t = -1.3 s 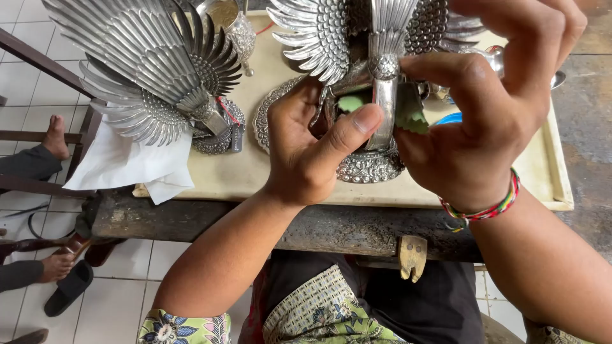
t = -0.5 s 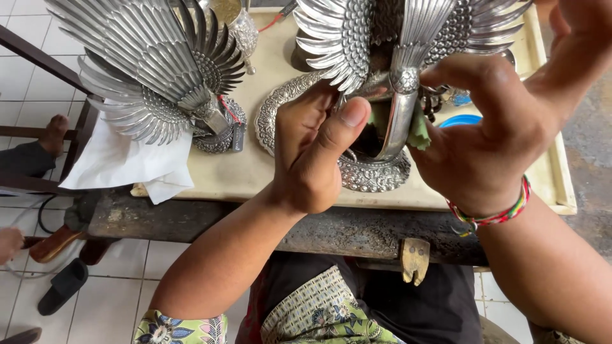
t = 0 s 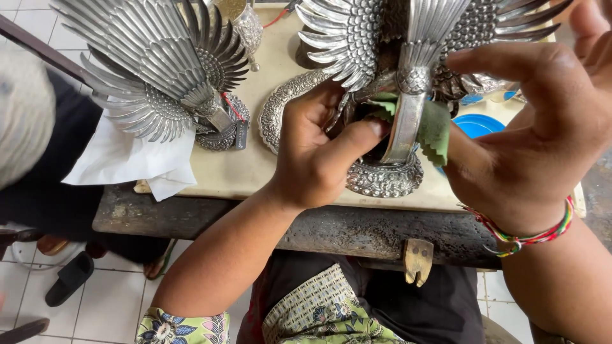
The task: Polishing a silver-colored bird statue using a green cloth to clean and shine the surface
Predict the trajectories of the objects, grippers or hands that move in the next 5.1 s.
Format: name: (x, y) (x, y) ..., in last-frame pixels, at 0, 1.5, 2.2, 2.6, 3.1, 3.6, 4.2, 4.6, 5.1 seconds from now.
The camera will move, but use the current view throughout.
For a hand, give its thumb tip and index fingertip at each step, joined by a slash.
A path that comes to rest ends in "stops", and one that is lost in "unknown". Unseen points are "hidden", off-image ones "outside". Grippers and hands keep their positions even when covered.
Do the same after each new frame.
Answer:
silver winged bird statue: (405, 76) (424, 85) (431, 84) (429, 81) (422, 85) (431, 84) (433, 84) (427, 90) (437, 78)
green polishing cloth: (427, 128) (400, 107) (400, 118) (439, 127) (438, 130) (409, 105) (405, 109) (394, 122) (403, 113)
left hand: (375, 127)/(368, 127) (403, 109)/(385, 121) (404, 112)/(360, 119) (395, 102)/(371, 121) (406, 109)/(353, 120) (409, 109)/(388, 101) (387, 106)/(375, 103) (395, 114)/(364, 117) (398, 106)/(387, 107)
right hand: (417, 91)/(458, 63) (378, 174)/(408, 88) (380, 154)/(415, 95) (381, 155)/(417, 87) (373, 166)/(412, 93) (378, 164)/(415, 88) (380, 160)/(419, 94) (374, 161)/(402, 102) (391, 154)/(441, 86)

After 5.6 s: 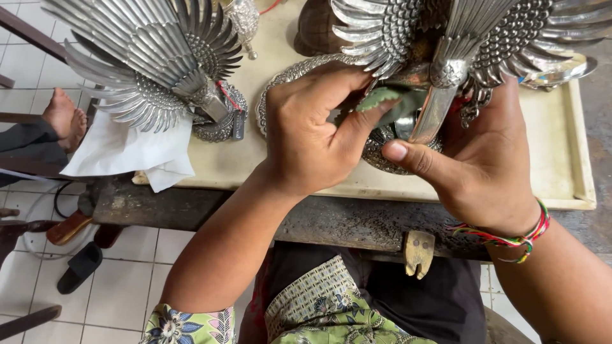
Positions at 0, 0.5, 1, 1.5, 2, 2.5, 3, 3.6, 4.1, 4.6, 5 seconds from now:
silver winged bird statue: (440, 65) (438, 71) (456, 63) (477, 68) (476, 71) (463, 76) (476, 64) (469, 68) (477, 74) (463, 77) (498, 68)
green polishing cloth: (394, 101) (387, 106) (408, 102) (435, 146) (442, 167) (444, 171) (429, 124) (433, 127) (440, 138) (435, 151) (391, 109)
left hand: (389, 97)/(381, 85) (388, 100)/(364, 103) (397, 100)/(388, 74) (407, 140)/(412, 116) (420, 155)/(422, 145) (418, 154)/(421, 154) (416, 116)/(431, 120) (422, 119)/(417, 128) (430, 130)/(411, 133) (432, 139)/(419, 135) (381, 99)/(387, 88)
right hand: (390, 150)/(446, 72) (392, 157)/(436, 71) (410, 156)/(443, 66) (455, 166)/(487, 56) (459, 154)/(493, 37) (453, 156)/(479, 22) (441, 136)/(464, 45) (429, 128)/(491, 38) (424, 139)/(507, 43) (427, 148)/(480, 61) (449, 125)/(511, 44)

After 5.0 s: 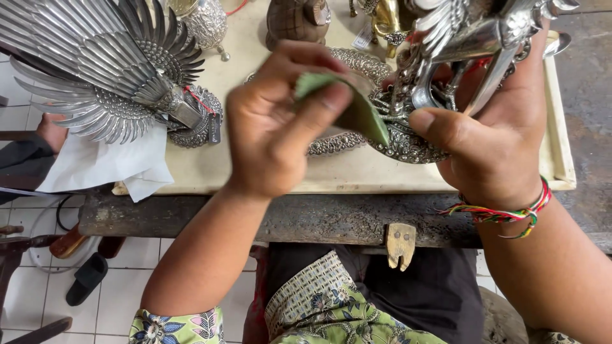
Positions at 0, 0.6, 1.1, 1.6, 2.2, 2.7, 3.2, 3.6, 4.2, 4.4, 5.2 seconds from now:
silver winged bird statue: (459, 54) (464, 70) (461, 70) (411, 72) (369, 52) (394, 43) (404, 33) (387, 46) (397, 46) (401, 47) (421, 49)
green polishing cloth: (349, 105) (353, 99) (350, 72) (308, 39) outside outside (447, 144) (358, 56) (347, 23) (332, 23) (390, 27)
left hand: (338, 96)/(343, 84) (325, 86)/(308, 73) (318, 24)/(316, 18) outside outside outside (407, 146)/(437, 109) (327, 25)/(266, 37) (320, 35)/(318, 6) (350, 61)/(321, 12) (364, 76)/(347, 18)
right hand: (415, 116)/(471, 28) (487, 126)/(430, 45) (522, 112)/(447, 71) (465, 110)/(370, 112) (389, 140)/(347, 113) (435, 129)/(366, 82) (454, 118)/(423, 81) (420, 140)/(356, 94) (415, 145)/(362, 88) (398, 145)/(375, 114) (393, 147)/(429, 65)

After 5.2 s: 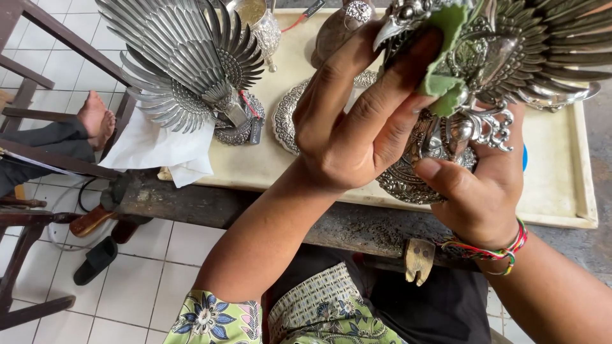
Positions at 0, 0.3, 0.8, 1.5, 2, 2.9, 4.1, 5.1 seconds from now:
silver winged bird statue: (461, 81) (461, 84) (462, 90) (457, 89) (481, 97) (457, 89) (503, 41) (460, 67)
green polishing cloth: (444, 62) (459, 63) (462, 71) (419, 61) (437, 76) (431, 77) (472, 37) (435, 76)
left hand: (414, 98)/(409, 51) (417, 105)/(424, 57) (417, 117)/(427, 62) (382, 111)/(391, 57) (405, 162)/(407, 69) (416, 81)/(416, 50) (502, 50)/outside (468, 78)/(418, 59)
right hand: (425, 164)/(466, 96) (424, 168)/(469, 89) (431, 172)/(482, 90) (459, 169)/(410, 74) (481, 171)/(432, 63) (460, 174)/(403, 110) (504, 140)/(449, 107) (469, 154)/(430, 116)

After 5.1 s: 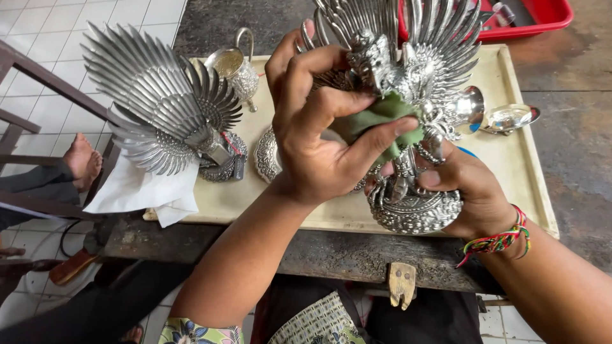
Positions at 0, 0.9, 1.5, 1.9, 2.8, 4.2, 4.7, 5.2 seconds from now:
silver winged bird statue: (409, 105) (418, 112) (416, 113) (415, 116) (411, 124) (407, 112) (456, 101) (460, 113)
green polishing cloth: (381, 118) (392, 118) (384, 119) (395, 115) (392, 120) (365, 150) (354, 173) (435, 219)
left hand: (407, 119)/(365, 105) (421, 135)/(383, 105) (408, 126)/(385, 99) (395, 120)/(389, 103) (396, 133)/(394, 104) (392, 119)/(348, 101) (395, 145)/(374, 122) (444, 200)/(428, 201)
right hand: (426, 179)/(391, 147) (436, 183)/(398, 158) (436, 184)/(398, 164) (437, 186)/(394, 169) (449, 190)/(393, 155) (442, 177)/(392, 153) (485, 158)/(435, 83) (493, 171)/(444, 101)

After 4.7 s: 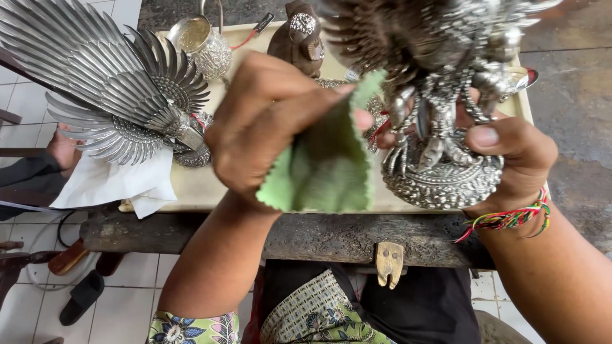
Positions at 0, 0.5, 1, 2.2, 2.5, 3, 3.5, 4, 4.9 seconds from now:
silver winged bird statue: (445, 67) (449, 81) (443, 97) (459, 79) (459, 78) (458, 73) (437, 76) (438, 73) (455, 55)
green polishing cloth: (325, 158) (419, 205) (368, 171) (381, 85) (403, 88) (389, 68) (386, 91) (389, 92) (395, 82)
left hand: (371, 123)/(344, 97) (429, 184)/(411, 184) (382, 147)/(317, 123) (398, 123)/(389, 107) (395, 127)/(413, 98) (400, 116)/(393, 91) (384, 104)/(371, 98) (382, 102)/(377, 84) (389, 108)/(394, 92)
right hand: (476, 133)/(421, 46) (485, 148)/(431, 68) (471, 163)/(425, 83) (472, 150)/(441, 46) (479, 146)/(442, 55) (468, 149)/(441, 42) (440, 156)/(401, 76) (441, 148)/(407, 58) (451, 144)/(412, 56)

